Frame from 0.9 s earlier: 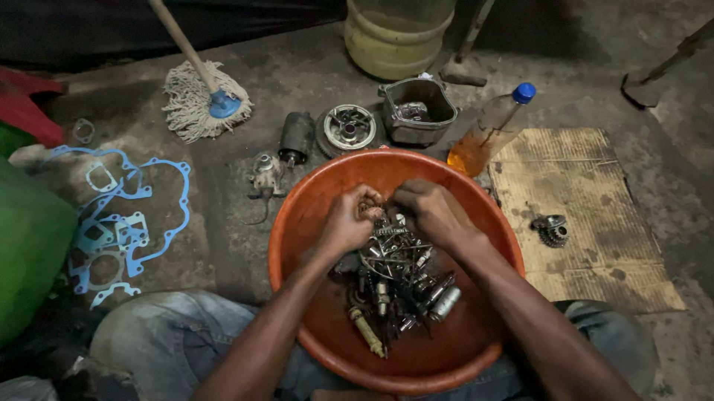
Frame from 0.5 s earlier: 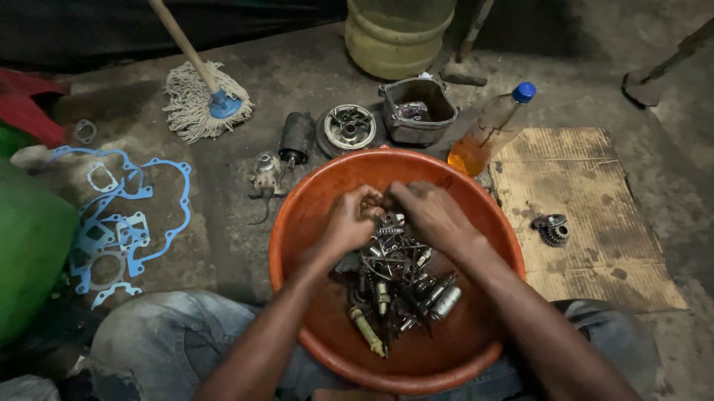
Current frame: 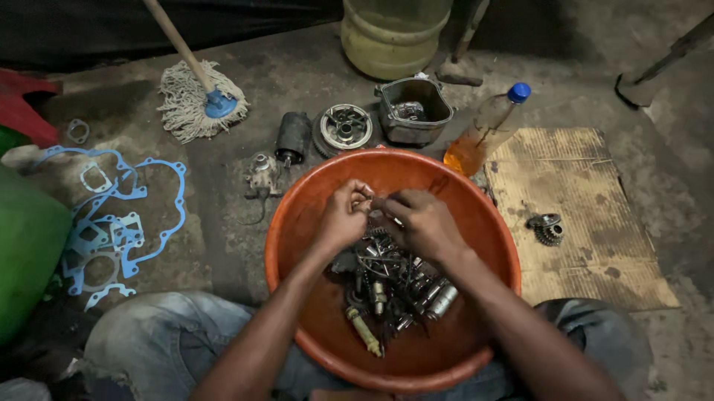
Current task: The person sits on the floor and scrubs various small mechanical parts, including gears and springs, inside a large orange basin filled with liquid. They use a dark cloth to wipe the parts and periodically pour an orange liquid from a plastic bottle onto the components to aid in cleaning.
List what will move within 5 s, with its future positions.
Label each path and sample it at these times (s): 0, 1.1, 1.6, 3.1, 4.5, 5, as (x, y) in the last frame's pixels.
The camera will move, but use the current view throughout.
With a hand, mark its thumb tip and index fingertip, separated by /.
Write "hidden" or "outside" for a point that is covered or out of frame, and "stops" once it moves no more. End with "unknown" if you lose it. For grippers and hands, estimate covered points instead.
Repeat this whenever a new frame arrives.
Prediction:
thin curved wire with metal ends: (377, 203) (379, 205) (376, 197) (389, 42) (301, 55) (301, 55)
metal timing chain: (377, 228) (374, 224) (374, 225) (354, 223) (354, 210) (386, 213)
left hand: (369, 202)/(370, 194) (362, 204)/(367, 200) (361, 199)/(363, 196) (340, 201)/(341, 200) (307, 171)/(322, 172) (355, 217)/(355, 209)
right hand: (383, 221)/(379, 205) (399, 220)/(392, 219) (401, 196)/(399, 193) (377, 49)/(389, 31) (406, 235)/(403, 209) (427, 187)/(424, 184)

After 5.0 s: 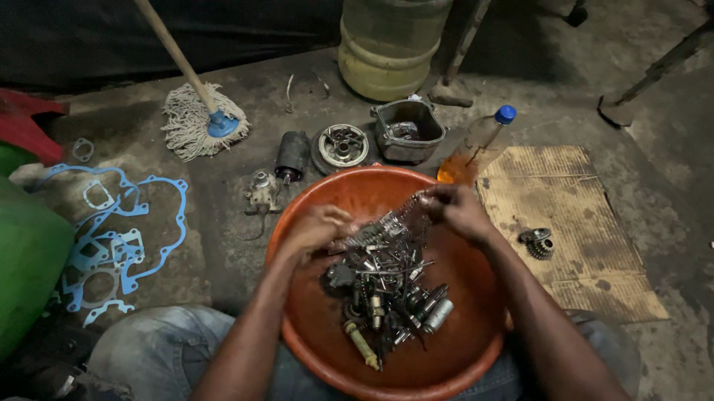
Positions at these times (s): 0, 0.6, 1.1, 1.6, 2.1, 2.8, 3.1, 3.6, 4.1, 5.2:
metal timing chain: (385, 226) (375, 210) (366, 221) (369, 227) (356, 220) (351, 216) (357, 210) (399, 236) (375, 210) (342, 218)
left hand: (355, 230)/(354, 222) (369, 228)/(380, 229) (368, 230)/(370, 234) (362, 223)/(365, 221) (347, 206)/(349, 208) (340, 190)/(342, 198) (333, 199)/(335, 198) (399, 256)/(399, 242) (358, 209)/(371, 213) (344, 212)/(331, 198)
right hand: (424, 202)/(420, 199) (421, 202)/(418, 208) (383, 242)/(373, 221) (385, 251)/(379, 222) (383, 246)/(380, 244) (362, 249)/(360, 234) (388, 222)/(383, 225) (395, 222)/(385, 215) (397, 198)/(398, 207) (394, 242)/(389, 228)

